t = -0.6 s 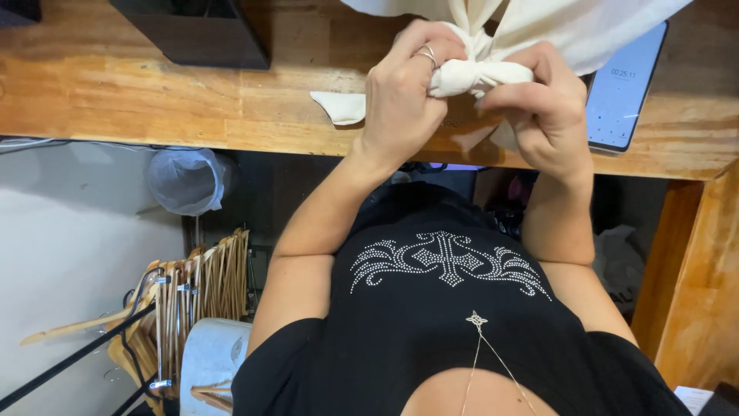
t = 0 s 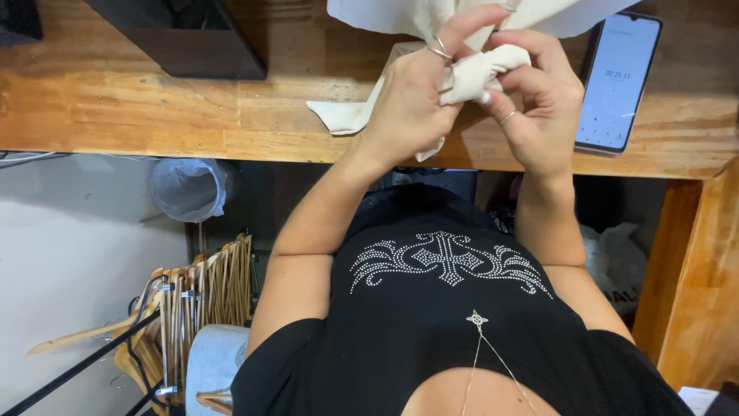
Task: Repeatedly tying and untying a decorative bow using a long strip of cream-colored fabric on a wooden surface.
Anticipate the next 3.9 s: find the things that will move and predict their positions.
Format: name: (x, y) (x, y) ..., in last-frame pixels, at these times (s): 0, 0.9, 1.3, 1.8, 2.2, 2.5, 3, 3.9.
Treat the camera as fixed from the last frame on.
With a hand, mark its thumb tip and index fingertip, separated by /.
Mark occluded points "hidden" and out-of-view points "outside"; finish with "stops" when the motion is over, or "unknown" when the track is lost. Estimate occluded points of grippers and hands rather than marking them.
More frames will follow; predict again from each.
cream fabric strip: (473, 76) (464, 79) (477, 79) (473, 79) (479, 89) (426, 115) (502, 82) (520, 127)
left hand: (484, 87)/(503, 18) (412, 74)/outside (431, 127)/(428, 91) (442, 89)/(429, 94) (411, 66)/(410, 69) (195, 78)/(223, 68) (394, 121)/(381, 83) (489, 153)/(471, 91)
right hand: (478, 89)/(487, 90) (543, 107)/(559, 112) (546, 122)/(555, 128) (492, 98)/(519, 62) (524, 91)/(526, 96) (564, 111)/(566, 120) (645, 114)/(677, 74) (665, 156)/(713, 104)

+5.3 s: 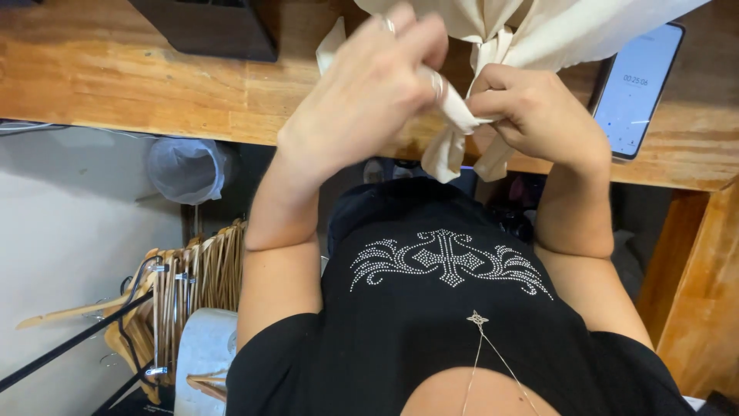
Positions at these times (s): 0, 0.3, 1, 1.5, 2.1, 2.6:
cream fabric strip: (466, 113) (502, 81) (492, 73) (491, 75) (491, 67) (504, 84)
left hand: (433, 86)/(405, 99) (472, 77)/(480, 51) (471, 78)/(501, 38) (457, 79)/(474, 67) (471, 95)/(528, 16) (427, 62)/outside
right hand: (499, 107)/(479, 119) (511, 101)/(492, 101) (507, 103)/(521, 79) (527, 80)/(498, 100) (495, 81)/(510, 73) (550, 122)/(554, 117)

